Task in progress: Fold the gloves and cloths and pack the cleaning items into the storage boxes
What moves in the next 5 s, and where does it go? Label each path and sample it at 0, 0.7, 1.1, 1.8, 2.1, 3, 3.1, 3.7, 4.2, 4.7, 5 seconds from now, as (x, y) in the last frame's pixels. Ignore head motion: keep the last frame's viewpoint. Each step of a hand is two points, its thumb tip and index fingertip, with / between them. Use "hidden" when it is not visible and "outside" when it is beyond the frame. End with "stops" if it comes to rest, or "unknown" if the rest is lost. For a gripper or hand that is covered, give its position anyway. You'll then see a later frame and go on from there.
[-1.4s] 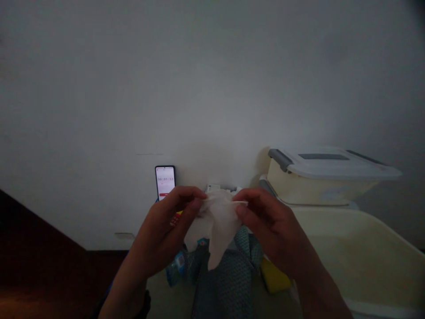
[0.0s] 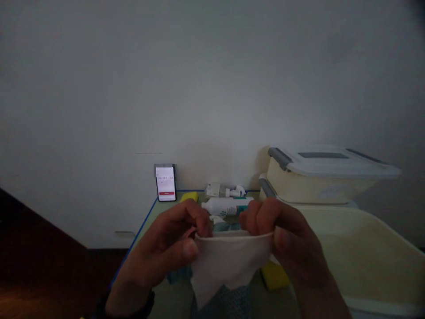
white disposable glove: (228, 261) (224, 245) (223, 235) (214, 227) (212, 228) (210, 223) (208, 223) (222, 236) (209, 228) (204, 238) (212, 239)
left hand: (202, 242)/(205, 243) (207, 225)/(204, 227) (208, 215)/(202, 212) (201, 201)/(194, 199) (196, 192)/(188, 189) (182, 182)/(174, 182) (181, 182)/(174, 181) (185, 183)/(178, 181) (179, 180)/(170, 178) (203, 191)/(195, 186) (211, 201)/(202, 188)
right hand: (273, 235)/(265, 248) (253, 211)/(251, 226) (241, 203)/(241, 203) (218, 233)/(215, 222) (219, 233)/(215, 219) (219, 245)/(215, 236) (220, 235)/(216, 228) (227, 210)/(222, 223) (218, 240)/(216, 219) (215, 233)/(211, 220) (227, 206)/(225, 206)

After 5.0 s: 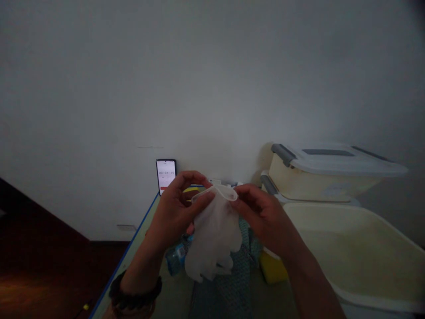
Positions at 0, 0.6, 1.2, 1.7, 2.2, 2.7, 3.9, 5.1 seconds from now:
left hand: (214, 194)/(204, 182) (213, 195)/(210, 194) (210, 200)/(210, 196) (213, 196)/(211, 197) (216, 191)/(213, 194) (214, 202)/(212, 201) (212, 205)/(212, 197) (205, 196)/(207, 195)
right hand: (229, 201)/(227, 201) (230, 204)/(229, 199) (234, 209)/(231, 198) (232, 199)/(230, 199) (227, 202)/(225, 204) (230, 199)/(229, 200) (233, 200)/(229, 202) (235, 202)/(231, 201)

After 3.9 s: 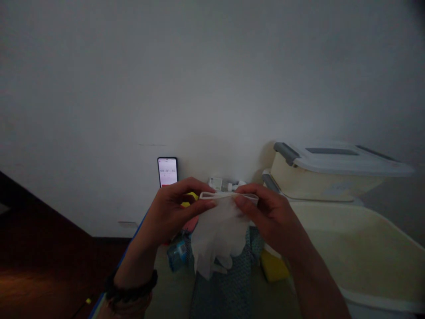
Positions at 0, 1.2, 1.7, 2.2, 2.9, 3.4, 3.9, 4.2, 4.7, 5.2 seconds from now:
white disposable glove: (220, 230) (216, 230) (217, 235) (216, 236) (218, 237) (222, 230) (223, 237) (225, 232) (244, 212) (245, 207)
left hand: (214, 202)/(213, 195) (207, 194)/(208, 193) (218, 206)/(219, 204) (219, 204)/(222, 199) (220, 208)/(222, 207) (210, 194)/(204, 188) (220, 206)/(216, 202) (226, 218)/(216, 193) (218, 248)/(224, 220) unknown
right hand: (235, 198)/(231, 200) (237, 200)/(233, 200) (224, 206)/(226, 194) (220, 205)/(217, 205) (223, 212)/(215, 208) (230, 198)/(229, 209) (223, 208)/(224, 203) (230, 199)/(232, 199) (275, 168)/(266, 167) (269, 170)/(261, 170)

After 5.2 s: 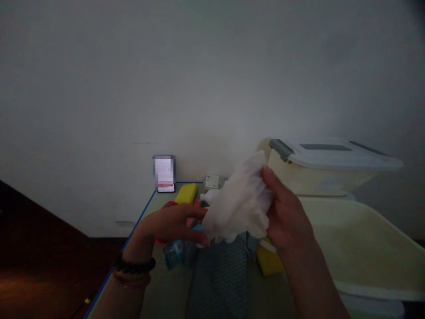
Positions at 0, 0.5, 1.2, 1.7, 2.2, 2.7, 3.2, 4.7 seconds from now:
white disposable glove: (239, 203) (240, 211) (213, 233) (210, 227) (208, 210) (208, 206) (209, 212) (215, 220)
right hand: (262, 166)/(255, 166) (259, 166)/(251, 167) (217, 189)/(216, 185) (212, 193)/(212, 191) (214, 194)/(215, 199) (219, 189)/(218, 195) (224, 184)/(222, 186) (230, 176)/(226, 179)

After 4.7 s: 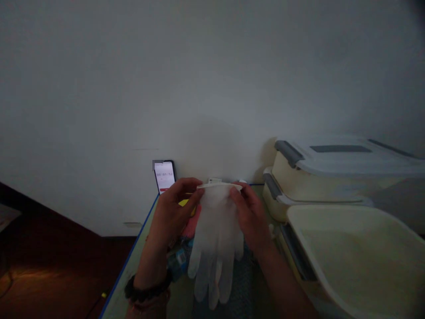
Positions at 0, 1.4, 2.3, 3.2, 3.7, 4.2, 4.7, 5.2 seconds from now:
white disposable glove: (217, 237) (224, 238) (225, 238) (224, 234) (225, 233) (229, 235) (226, 239) (225, 238)
left hand: (204, 192)/(201, 187) (217, 204)/(214, 195) (214, 201)/(215, 197) (209, 194)/(208, 191) (217, 196)/(212, 193) (218, 200)/(224, 194) (223, 205)/(225, 197) (215, 201)/(221, 196)
right hand: (231, 187)/(228, 189) (236, 197)/(230, 198) (233, 199)/(229, 193) (238, 194)/(234, 190) (233, 195)/(231, 191) (232, 199)/(234, 195) (231, 202)/(232, 198) (229, 204)/(231, 201)

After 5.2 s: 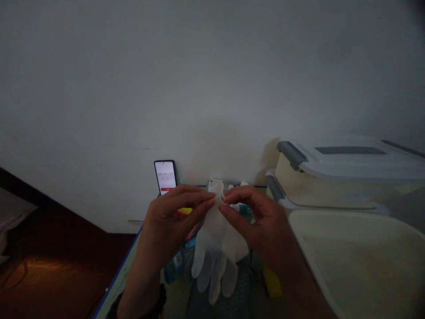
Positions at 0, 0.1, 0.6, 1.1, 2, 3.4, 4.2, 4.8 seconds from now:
white disposable glove: (218, 243) (218, 243) (218, 243) (214, 247) (214, 246) (211, 247) (231, 262) (238, 235)
left hand: (210, 204)/(216, 199) (212, 205)/(218, 200) (215, 211)/(214, 200) (206, 205)/(207, 199) (206, 218)/(203, 201) (205, 205)/(202, 201) (224, 229)/(215, 211) (235, 227)/(224, 217)
right hand: (224, 207)/(227, 204) (223, 208)/(224, 205) (222, 204)/(221, 205) (229, 209)/(227, 198) (226, 211)/(226, 208) (225, 211)/(226, 205) (239, 227)/(248, 216) (254, 195)/(267, 186)

